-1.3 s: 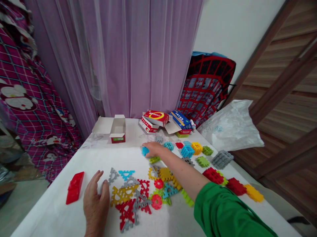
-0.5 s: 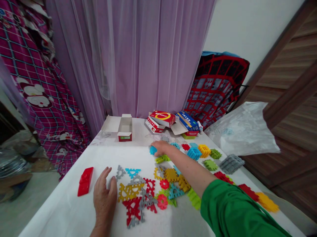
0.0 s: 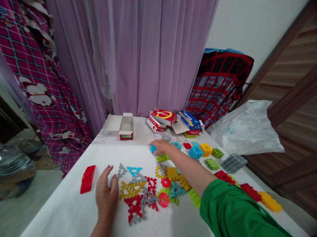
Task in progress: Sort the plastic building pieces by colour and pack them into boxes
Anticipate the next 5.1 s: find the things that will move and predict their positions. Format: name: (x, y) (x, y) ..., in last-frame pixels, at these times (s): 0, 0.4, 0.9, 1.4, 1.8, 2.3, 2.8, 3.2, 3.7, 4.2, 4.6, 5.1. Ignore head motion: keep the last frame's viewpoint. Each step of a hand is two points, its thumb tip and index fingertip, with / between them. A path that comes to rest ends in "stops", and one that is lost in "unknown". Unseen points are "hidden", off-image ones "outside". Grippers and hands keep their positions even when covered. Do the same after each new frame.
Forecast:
left hand: (114, 175)/(112, 166) (114, 175)/(112, 166) (114, 175)/(112, 167) (114, 175)/(112, 166) (114, 174)/(112, 166) (114, 174)/(112, 167) (114, 174)/(111, 166) (112, 172)/(109, 166) (111, 182)/(108, 175) (117, 198)/(117, 187) (134, 206)/(126, 189) (137, 215)/(130, 195)
right hand: (154, 155)/(151, 145) (157, 155)/(152, 146) (160, 148)/(155, 142) (170, 161)/(162, 148) (169, 160)/(162, 149) (171, 161)/(162, 149) (177, 149)/(169, 141) (199, 142)/(193, 140) (240, 152)/(230, 150) (250, 165)/(239, 159) (230, 169)/(219, 163) (218, 177)/(208, 173)

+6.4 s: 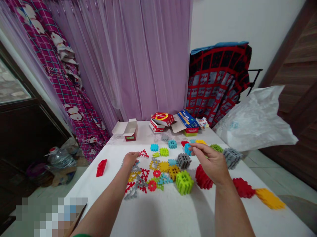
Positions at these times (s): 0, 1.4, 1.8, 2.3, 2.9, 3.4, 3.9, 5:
yellow square frame piece: (136, 166) (144, 158) (157, 159) (174, 150) (169, 155) (166, 162) hidden hidden
left hand: (141, 154)/(138, 153) (141, 155)/(139, 155) (156, 157)/(151, 158) (167, 148)/(165, 150) (165, 152)/(163, 155) (164, 159)/(162, 160) (171, 162)/(169, 161) (171, 171)/(171, 162)
right hand: (194, 149)/(189, 145) (189, 149)/(183, 147) (167, 166)/(163, 152) (179, 157)/(178, 145) (175, 161)/(174, 153) (192, 153)/(189, 151) stops

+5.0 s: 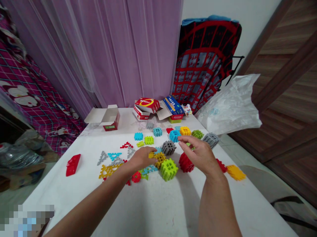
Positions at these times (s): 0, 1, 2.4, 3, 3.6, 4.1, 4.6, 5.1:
yellow square plate: (151, 155) (150, 154) (149, 154) (145, 150) stops
left hand: (155, 160)/(156, 151) (152, 158)/(150, 151) (150, 157)/(149, 151) (145, 153)/(145, 147) unknown

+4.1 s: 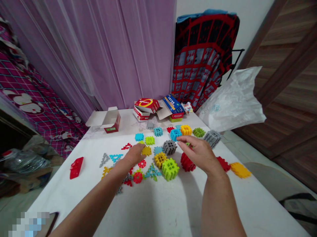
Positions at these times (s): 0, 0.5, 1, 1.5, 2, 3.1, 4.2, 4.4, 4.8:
light blue square plate: (158, 150) (158, 150) (158, 150) (158, 150) (157, 147) (129, 139) stops
left hand: (147, 154)/(146, 148) (149, 155)/(150, 146) (153, 157)/(157, 148) (154, 156)/(158, 149) (153, 152)/(157, 145) (128, 141)/(126, 137) (135, 156)/(133, 151) (137, 155)/(133, 155) (135, 159)/(136, 157)

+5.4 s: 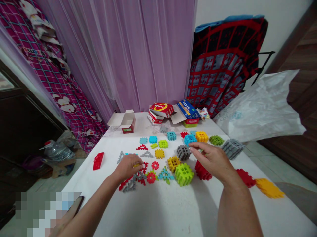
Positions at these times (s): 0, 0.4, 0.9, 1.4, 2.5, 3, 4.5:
grey triangle piece: (140, 176) (140, 175) (143, 162) (145, 161) (147, 153) stops
left hand: (142, 166)/(143, 165) (138, 177)/(142, 173) (140, 162)/(142, 159) (143, 164)/(144, 164) (147, 157)/(146, 152) (143, 155)/(143, 151) (135, 163)/(134, 157)
right hand: (192, 148)/(187, 146) (189, 150)/(184, 148) (185, 151)/(180, 150) (185, 151)/(180, 149) (188, 150)/(184, 148) (189, 150)/(184, 148) (187, 151)/(182, 150)

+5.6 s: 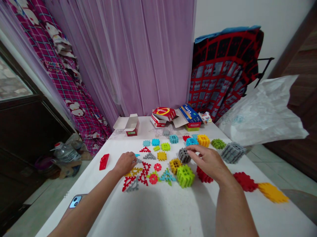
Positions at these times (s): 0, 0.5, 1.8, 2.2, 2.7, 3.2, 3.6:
grey triangle piece: (138, 160) (148, 154) stops
grey triangle piece: (133, 186) (133, 186) (133, 186) (133, 186) (135, 179) (138, 167) (145, 156)
left hand: (137, 163)/(136, 160) (147, 156)/(146, 154) (140, 159)/(141, 159) (131, 180)/(132, 180) (135, 184)/(136, 178) (138, 167)/(137, 167) (144, 158)/(144, 153)

